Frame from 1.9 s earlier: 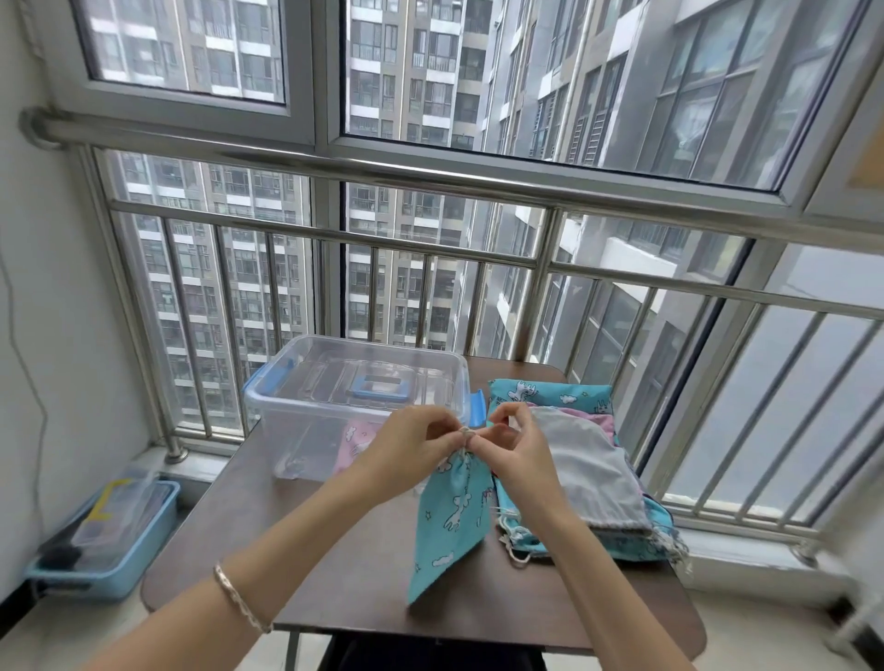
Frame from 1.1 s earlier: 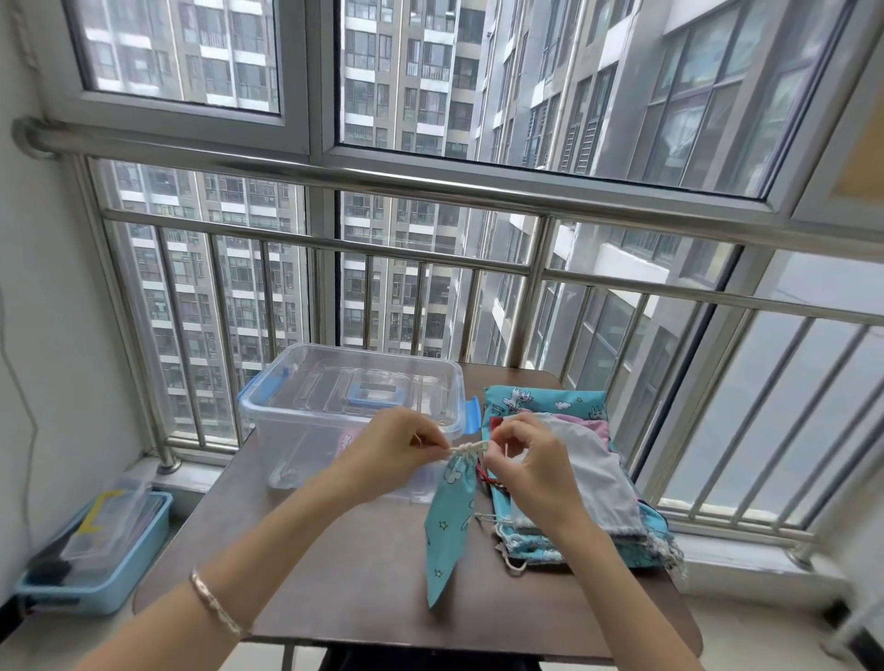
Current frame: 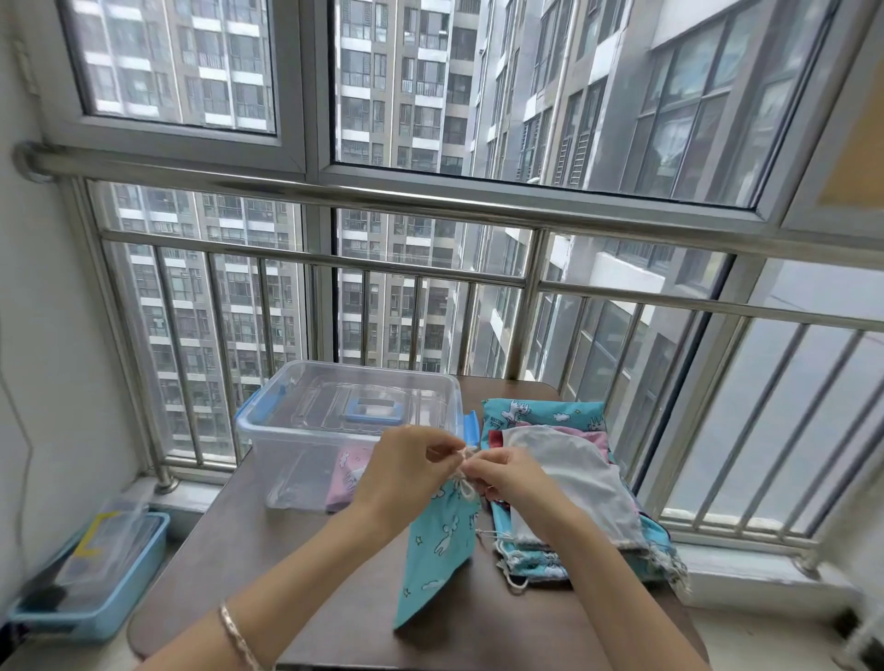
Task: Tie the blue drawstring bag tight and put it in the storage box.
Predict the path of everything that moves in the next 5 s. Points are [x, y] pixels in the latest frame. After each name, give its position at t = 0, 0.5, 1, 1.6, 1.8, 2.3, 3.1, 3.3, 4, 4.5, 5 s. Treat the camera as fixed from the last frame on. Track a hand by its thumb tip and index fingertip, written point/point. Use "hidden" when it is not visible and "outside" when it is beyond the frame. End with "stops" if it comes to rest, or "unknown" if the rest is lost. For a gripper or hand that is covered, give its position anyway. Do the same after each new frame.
blue patterned drawstring bag: [441, 544] [445, 544] [444, 549] [445, 536] [445, 534] [448, 536] [455, 528] [446, 529] [454, 526] [434, 356] [361, 409]
left hand: [465, 456]/[470, 444] [463, 462]/[474, 453] [456, 472]/[450, 446] [479, 463]/[463, 457] [471, 459]/[461, 459] [466, 457]/[458, 459] [472, 452]/[463, 450] [466, 453]/[463, 449] [458, 460]/[457, 456] [410, 366]/[424, 428] [340, 399]/[332, 401]
right hand: [456, 469]/[454, 484] [454, 475]/[451, 479] [452, 474]/[445, 461] [454, 461]/[456, 467] [458, 462]/[469, 444] [459, 465]/[476, 454] [467, 453]/[478, 452] [465, 451]/[472, 454] [481, 495]/[469, 450] [474, 320]/[472, 304] [416, 409]/[413, 416]

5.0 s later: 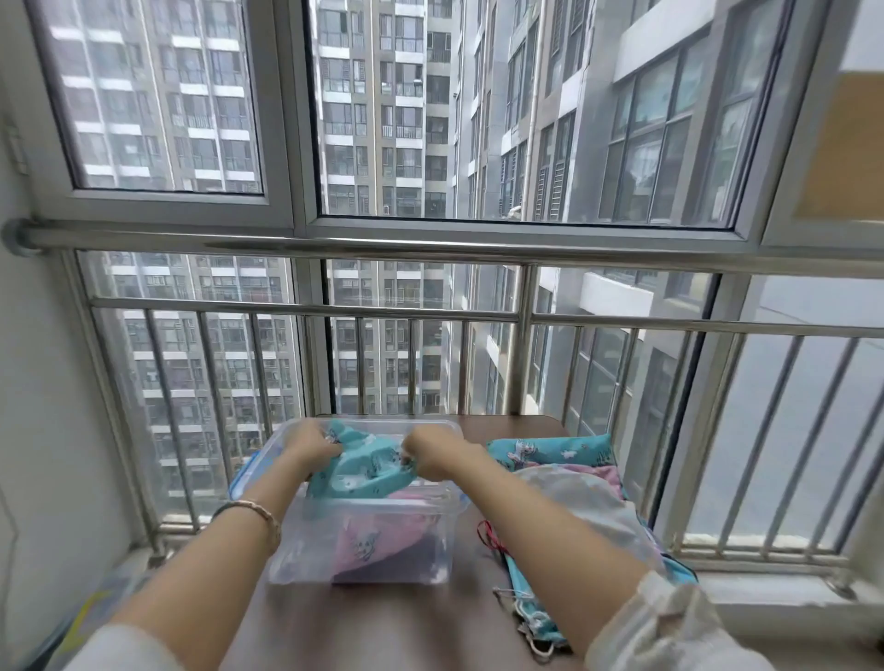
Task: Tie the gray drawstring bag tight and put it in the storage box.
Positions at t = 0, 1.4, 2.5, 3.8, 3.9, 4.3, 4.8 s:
blue patterned drawstring bag: [362, 466] [372, 537] stops
gray drawstring bag: [587, 505] [618, 549] [669, 629] [460, 612] [456, 616] [460, 627] [459, 668]
left hand: [340, 456]/[331, 459] [552, 603]/[551, 576] [492, 384]/[476, 414] [438, 404]/[456, 390] [463, 425]/[472, 391] [467, 425]/[468, 453] [467, 458]/[455, 446]
right hand: [419, 462]/[417, 469] [636, 610]/[621, 561] [609, 409]/[607, 418] [467, 425]/[449, 419] [450, 454]/[432, 453] [448, 452]/[432, 459] [467, 491]/[456, 450]

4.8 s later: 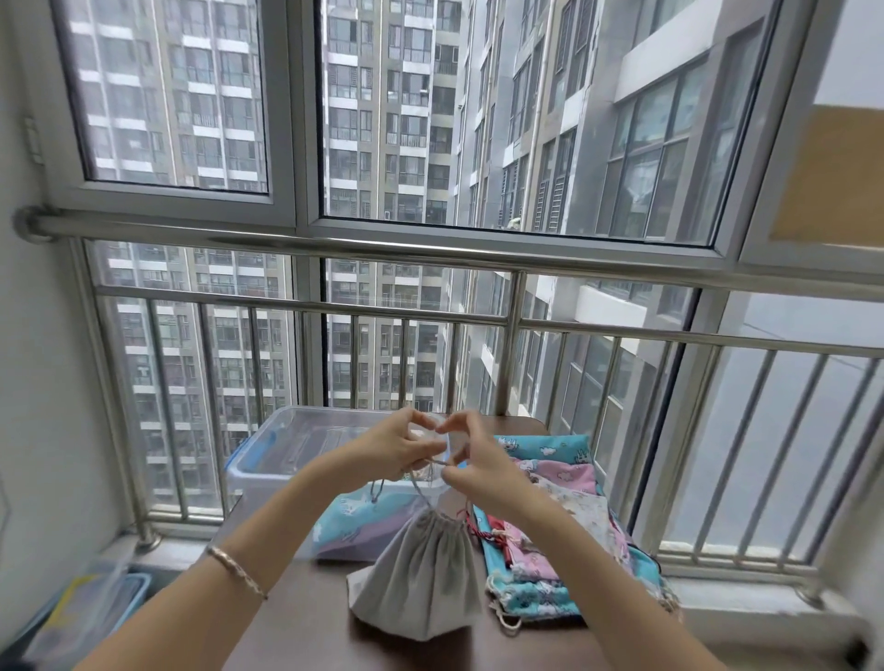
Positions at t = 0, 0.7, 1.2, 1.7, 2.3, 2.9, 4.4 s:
gray drawstring bag: [420, 574] [424, 573] [421, 540] [426, 552] [421, 548] [423, 546] [427, 555]
left hand: [448, 443]/[438, 434] [449, 449]/[433, 466] [426, 428]/[424, 457] [418, 431]/[425, 450] [373, 429]/[384, 449] [400, 434]/[421, 437] [472, 472]/[460, 480]
right hand: [447, 474]/[438, 436] [432, 468]/[423, 463] [507, 417]/[478, 427] [456, 476]/[437, 468] [478, 515]/[465, 528] [475, 459]/[454, 447] [458, 451]/[452, 461]

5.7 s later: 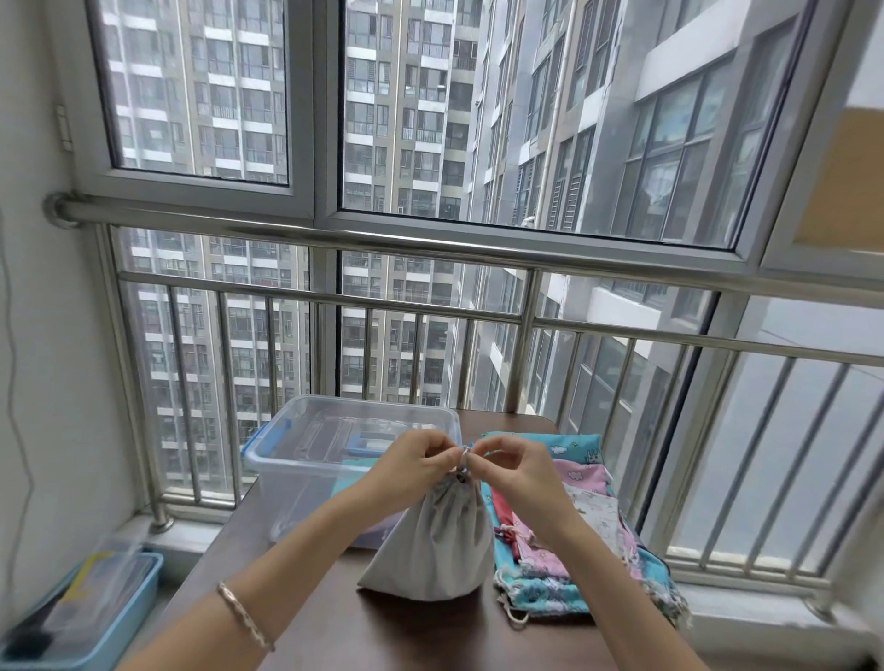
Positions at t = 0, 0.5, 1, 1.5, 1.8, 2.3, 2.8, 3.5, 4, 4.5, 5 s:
gray drawstring bag: [437, 542] [434, 530] [435, 544] [444, 557] [445, 560] [441, 564] [441, 571] [438, 568] [441, 560] [441, 571] [443, 567]
left hand: [463, 452]/[462, 470] [435, 444]/[435, 458] [446, 454]/[448, 464] [461, 459]/[462, 469] [448, 463]/[460, 458] [455, 465]/[453, 424] [455, 457]/[449, 395] [461, 406]/[463, 365] [460, 420]/[441, 434] [467, 469]/[433, 482] [465, 479]/[461, 494]
right hand: [461, 460]/[468, 462] [491, 467]/[491, 478] [451, 471]/[470, 492] [457, 480]/[454, 488] [461, 485]/[449, 488] [464, 489]/[469, 502] [453, 492]/[448, 501] [446, 491]/[430, 494] [454, 470]/[442, 476] [462, 491]/[440, 487] [469, 494]/[460, 471]

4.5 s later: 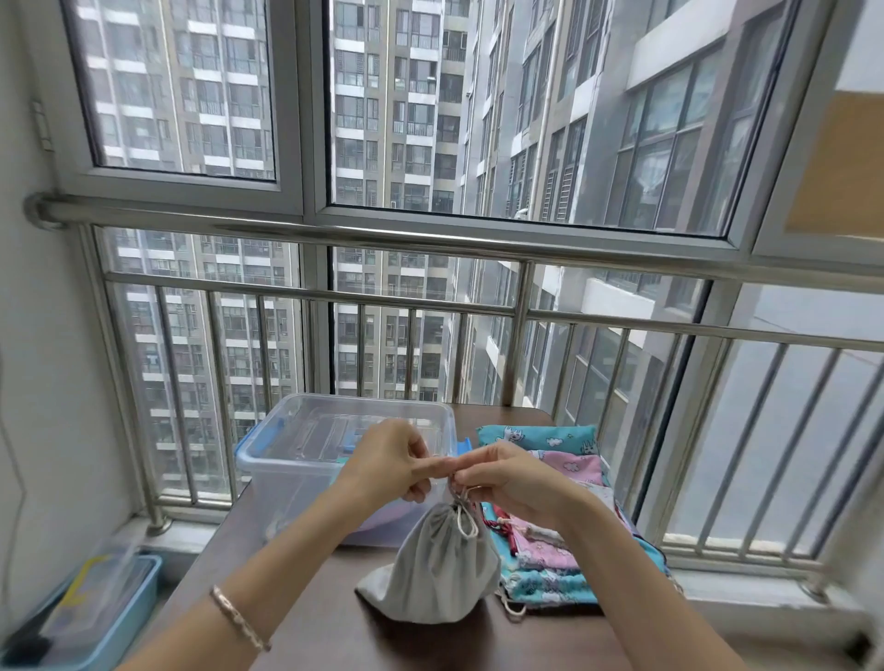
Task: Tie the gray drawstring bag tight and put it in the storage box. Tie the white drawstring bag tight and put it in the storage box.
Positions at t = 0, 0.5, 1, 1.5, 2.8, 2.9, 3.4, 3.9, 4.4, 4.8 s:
gray drawstring bag: [437, 567] [439, 566] [446, 562] [441, 565] [434, 466] [438, 448] [449, 375] [366, 429] [347, 481] [350, 497]
left hand: [461, 464]/[427, 478] [459, 474]/[456, 490] [473, 480]/[468, 485] [464, 467]/[466, 478] [401, 421]/[396, 519] [402, 444]/[395, 534] [419, 426]/[440, 422] [314, 452]/[336, 405] [346, 473]/[360, 468] [403, 429]/[411, 431]
right hand: [456, 487]/[434, 483] [464, 489]/[454, 466] [473, 488]/[474, 492] [462, 478]/[466, 481] [454, 370]/[443, 358] [449, 347]/[440, 337] [498, 321]/[491, 305] [430, 415]/[423, 422] [412, 449]/[411, 454] [417, 421]/[419, 429]

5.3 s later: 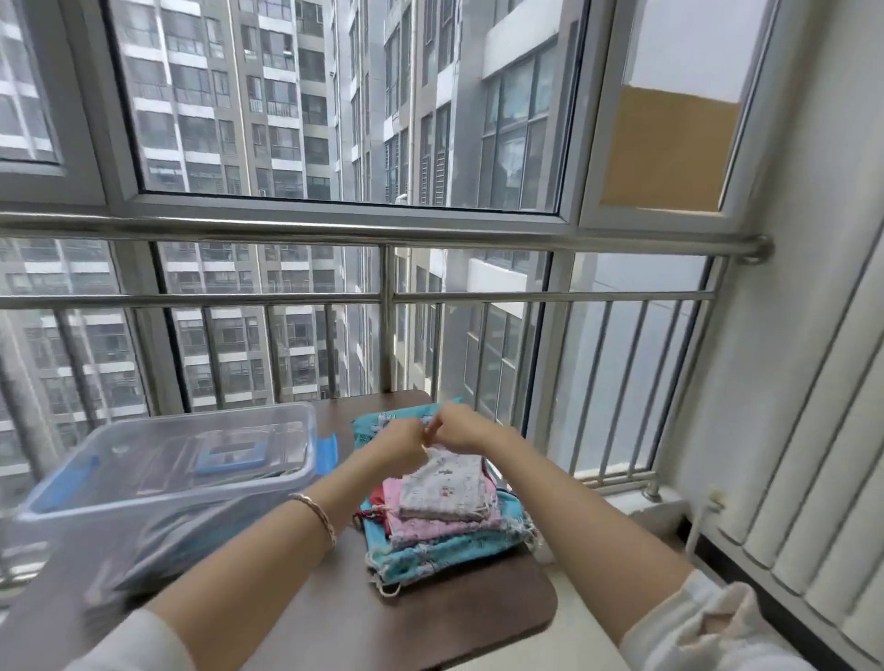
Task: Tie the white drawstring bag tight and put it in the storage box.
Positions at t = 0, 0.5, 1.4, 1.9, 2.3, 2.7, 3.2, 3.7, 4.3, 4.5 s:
white patterned drawstring bag: [445, 486] [443, 480] [324, 509] [259, 547] [265, 539] [275, 550] [284, 549] [292, 554] [295, 542] [295, 539]
left hand: [409, 453]/[421, 458] [393, 496]/[404, 494] [303, 443]/[286, 466] [222, 488]/[221, 509] [146, 490]/[145, 523] [240, 442]/[272, 439] [281, 434]/[291, 401] [295, 456]/[280, 401] [309, 464]/[306, 474] [305, 464]/[302, 478]
right hand: [436, 439]/[430, 448] [474, 525]/[482, 513] [357, 444]/[363, 456] [328, 494]/[322, 498] [382, 477]/[397, 486] [312, 431]/[296, 433] [269, 478]/[262, 484] [277, 463]/[270, 475] [296, 456]/[299, 440] [311, 476]/[287, 457]

